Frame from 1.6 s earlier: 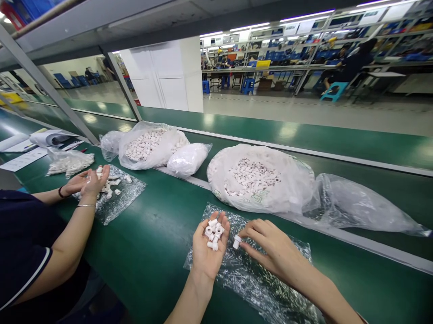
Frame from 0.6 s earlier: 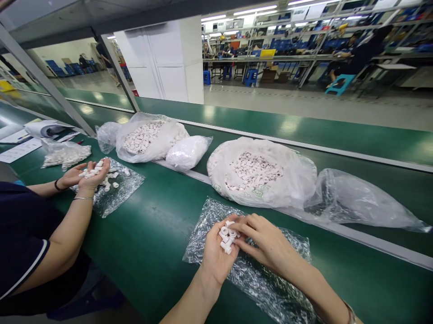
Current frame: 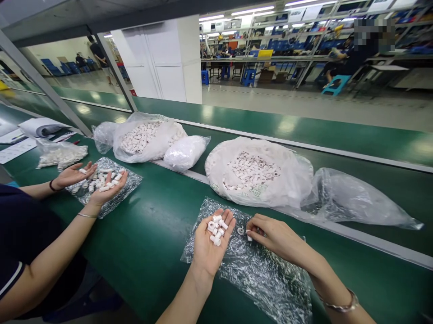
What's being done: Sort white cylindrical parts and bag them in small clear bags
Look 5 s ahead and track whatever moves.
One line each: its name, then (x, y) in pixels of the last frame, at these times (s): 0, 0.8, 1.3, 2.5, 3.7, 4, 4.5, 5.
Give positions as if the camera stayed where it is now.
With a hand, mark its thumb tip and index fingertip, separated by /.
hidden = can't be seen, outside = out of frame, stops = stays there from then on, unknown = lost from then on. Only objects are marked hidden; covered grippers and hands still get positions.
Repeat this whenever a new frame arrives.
handful of white cylindrical parts: (217, 229) (220, 231) (230, 240) (210, 229) (218, 233) (225, 238) (217, 234) (215, 230)
left hand: (214, 216)/(219, 210) (217, 217)/(223, 211) (229, 221)/(236, 217) (208, 214)/(215, 207) (217, 216)/(223, 212) (225, 219)/(233, 214) (213, 215)/(223, 209) (211, 215)/(219, 208)
right hand: (249, 230)/(250, 234) (245, 217)/(242, 219) (241, 223)/(239, 223) (235, 232)/(237, 226) (240, 227)/(242, 228) (234, 232)/(233, 230) (240, 229)/(240, 226) (239, 236)/(240, 235)

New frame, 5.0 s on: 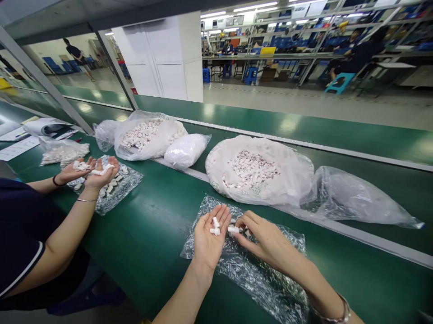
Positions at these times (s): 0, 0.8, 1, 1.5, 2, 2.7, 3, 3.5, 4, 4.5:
handful of white cylindrical parts: hidden hidden hidden hidden hidden (254, 163) (248, 258) (264, 289) (234, 292) (214, 289)
white cylindrical part: hidden (233, 235) (242, 238) (246, 235) stops
left hand: (211, 212)/(219, 206) (209, 211)/(220, 205) (206, 211)/(217, 203) (213, 214)/(219, 206) (215, 212)/(224, 208) (223, 209)/(234, 209) (254, 235)/(274, 232) (259, 251)/(272, 243) (231, 261)/(239, 249) (208, 260)/(218, 252)
right hand: (238, 234)/(240, 232) (235, 237)/(239, 237) (240, 237)/(242, 235) (254, 207)/(252, 208) (236, 166)/(239, 161) (251, 159)/(247, 166) (247, 259)/(249, 256) (256, 292)/(254, 276) (251, 304)/(230, 288) (247, 283)/(231, 268)

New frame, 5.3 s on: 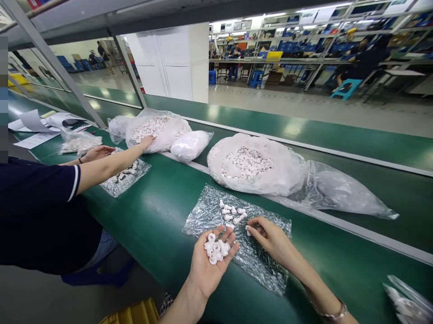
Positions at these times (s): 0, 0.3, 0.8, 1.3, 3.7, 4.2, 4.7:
handful of white cylindrical parts: (216, 249) (231, 257) (225, 261) (228, 257) hidden hidden (243, 247)
left hand: (213, 230)/(221, 226) (229, 235)/(237, 234) (223, 238)/(234, 236) (225, 234)/(237, 231) unknown
right hand: (251, 227)/(250, 227) (244, 246)/(239, 240) (251, 231)/(247, 238) (239, 262)/(233, 250) unknown

